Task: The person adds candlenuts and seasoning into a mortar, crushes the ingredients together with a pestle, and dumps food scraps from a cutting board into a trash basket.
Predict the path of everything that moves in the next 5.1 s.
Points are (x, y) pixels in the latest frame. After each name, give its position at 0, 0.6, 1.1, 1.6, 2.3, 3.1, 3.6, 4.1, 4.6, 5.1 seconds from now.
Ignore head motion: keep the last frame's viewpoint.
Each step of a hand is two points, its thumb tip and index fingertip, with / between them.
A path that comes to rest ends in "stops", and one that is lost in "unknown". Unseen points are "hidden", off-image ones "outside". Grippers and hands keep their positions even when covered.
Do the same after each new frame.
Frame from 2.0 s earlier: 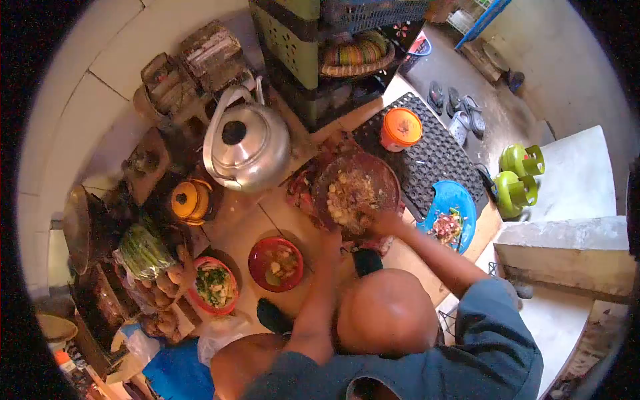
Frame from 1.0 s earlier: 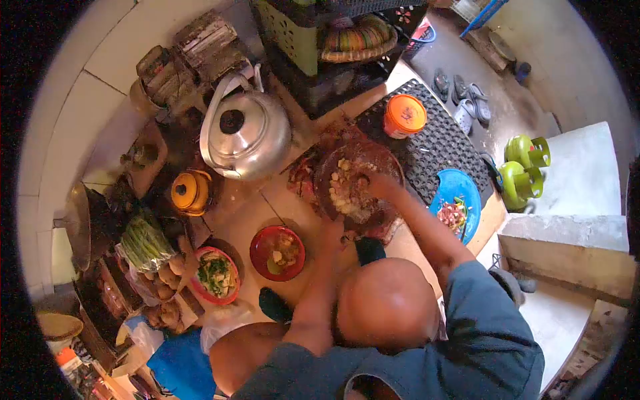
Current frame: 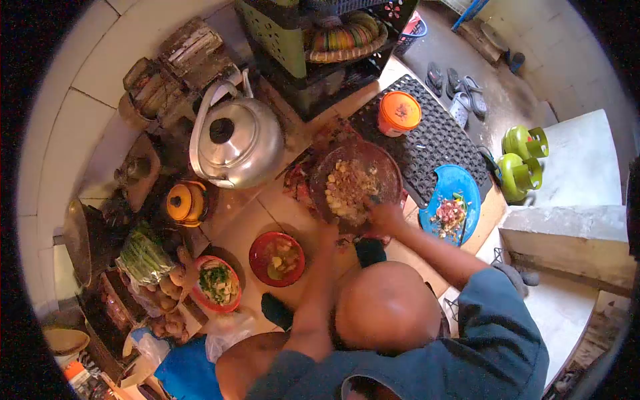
dark stone pestle: (370, 203) (349, 178) (363, 178) (363, 162) (358, 176) (368, 178) (358, 196) (357, 188) (361, 173) (354, 163)
left hand: (337, 218)/(333, 218) (337, 214)/(320, 207) (338, 219)/(322, 211) (338, 215)/(323, 212) (338, 219)/(328, 213) (341, 221)/(328, 219) (340, 220)/(333, 221) (339, 222)/(334, 220) (336, 220)/(325, 221) (335, 219)/(321, 214)
right hand: (366, 209)/(363, 192) (347, 183)/(349, 167) (360, 180)/(359, 159) (360, 168)/(364, 156) (354, 179)/(349, 162) (358, 192)/(355, 178) (353, 197)/(350, 177) (357, 200)/(355, 187) (359, 183)/(352, 169) (351, 168)/(345, 156)

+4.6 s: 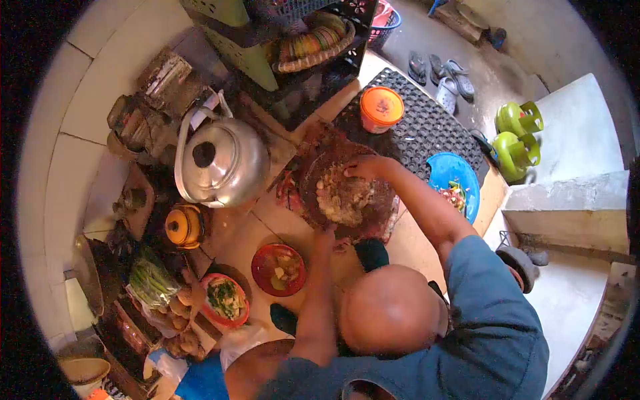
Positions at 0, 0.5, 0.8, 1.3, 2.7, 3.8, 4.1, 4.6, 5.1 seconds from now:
dark stone pestle: (351, 174) (341, 166) (340, 186) (348, 190) (346, 186) (345, 188) (344, 176) (345, 189) (339, 168)
left hand: (334, 224)/(323, 226) (332, 223)/(317, 219) (332, 223)/(318, 220) (332, 223)/(321, 221) (335, 222)/(326, 220) (334, 217)/(337, 218) (335, 221)/(333, 223) (335, 229)/(326, 227) (334, 223)/(319, 219)
right hand: (350, 185)/(341, 171) (338, 171)/(332, 160) (338, 186)/(333, 173) (343, 193)/(338, 179) (344, 195)/(343, 185) (342, 188)/(347, 176) (345, 180)/(340, 163) (344, 201)/(338, 184) (330, 166)/(324, 159)

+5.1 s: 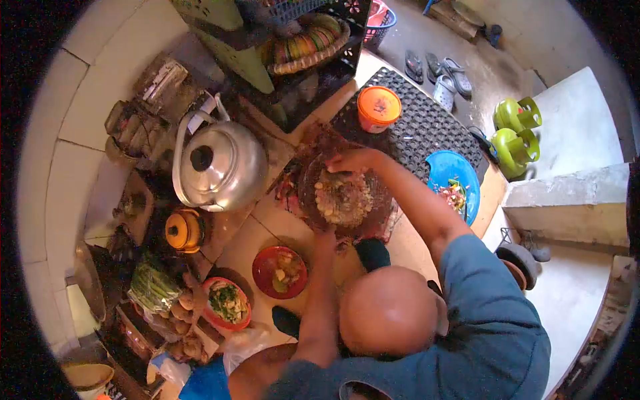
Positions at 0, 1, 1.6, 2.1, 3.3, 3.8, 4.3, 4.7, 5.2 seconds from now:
dark stone pestle: (337, 169) (344, 190) (348, 168) (331, 175) (350, 200) (346, 186) (350, 200) (345, 203) (346, 190)
left hand: (334, 224)/(319, 220) (334, 219)/(322, 213) (331, 219)/(326, 218) (333, 225)/(321, 222) (333, 221)/(327, 217) (330, 224)/(328, 222) (336, 229)/(332, 229) (332, 221)/(329, 222) (336, 226)/(335, 229)
right hand: (329, 167)/(323, 160) (339, 202)/(336, 181) (345, 177)/(332, 166) (330, 175)/(324, 158) (353, 205)/(344, 189) (339, 191)/(337, 175) (347, 209)/(342, 192) (338, 203)/(336, 185) (345, 203)/(342, 187)

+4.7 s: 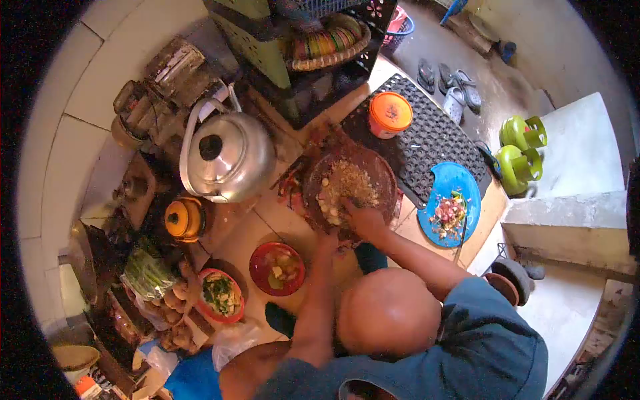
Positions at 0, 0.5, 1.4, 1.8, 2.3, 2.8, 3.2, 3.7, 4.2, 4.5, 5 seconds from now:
dark stone pestle: (349, 205) (351, 192) (348, 193) (328, 185) (345, 193) (339, 186) (349, 188) (346, 183) (345, 182) (334, 193) (336, 180)
right hand: (343, 205)/(342, 187) (349, 205)/(348, 189) (346, 199)/(343, 184) (328, 193)/(326, 178) (347, 198)/(346, 185) (340, 190)/(335, 172) (347, 193)/(345, 179) (344, 187)/(345, 173) (343, 184)/(343, 169) (332, 195)/(330, 178) (337, 185)/(331, 165)

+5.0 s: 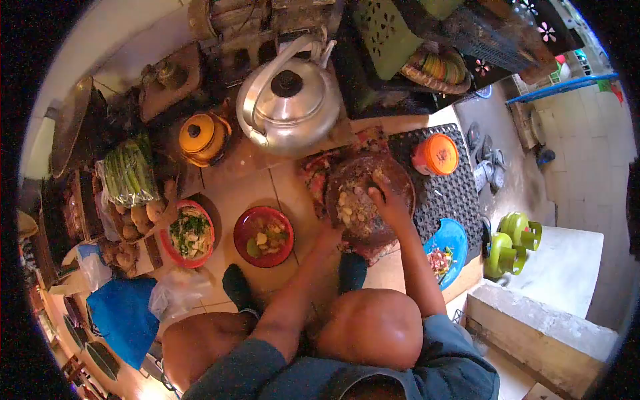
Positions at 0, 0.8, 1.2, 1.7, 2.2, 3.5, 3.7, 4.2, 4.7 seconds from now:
dark stone pestle: (374, 187) (377, 173) (382, 182) (387, 182) (373, 194) (389, 184) (373, 195) (382, 186) (387, 182)
left hand: (344, 222)/(336, 209) (345, 228)/(336, 217) (345, 226)/(336, 218) (344, 228)/(331, 222) (344, 224)/(337, 219) (341, 223)/(336, 220) (347, 226)/(341, 224) (343, 226)/(338, 211) (342, 230)/(336, 217)
right hand: (372, 191)/(377, 171) (370, 186)/(371, 169) (374, 183)/(371, 171) (377, 193)/(380, 173) (368, 199)/(371, 183) (384, 195)/(390, 182) (372, 202)/(377, 187) (377, 186)/(382, 171) (385, 189)/(390, 174)

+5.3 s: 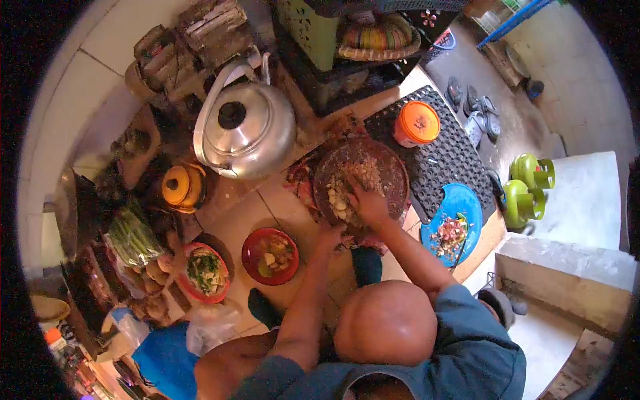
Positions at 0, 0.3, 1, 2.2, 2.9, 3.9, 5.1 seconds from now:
dark stone pestle: (350, 186) (353, 206) (363, 173) (363, 202) (366, 181) (345, 218) (366, 159)
left hand: (342, 224)/(333, 211) (346, 232)/(344, 226) (341, 222)/(336, 215) (342, 227)/(338, 224) (344, 226)/(340, 226) (338, 233)/(340, 224) (343, 226)/(334, 217)
right hand: (353, 191)/(356, 177) (355, 209)/(356, 190) (357, 175)/(356, 157) (360, 203)/(353, 186) (358, 173)/(356, 169) (346, 225)/(345, 205) (363, 174)/(369, 153)

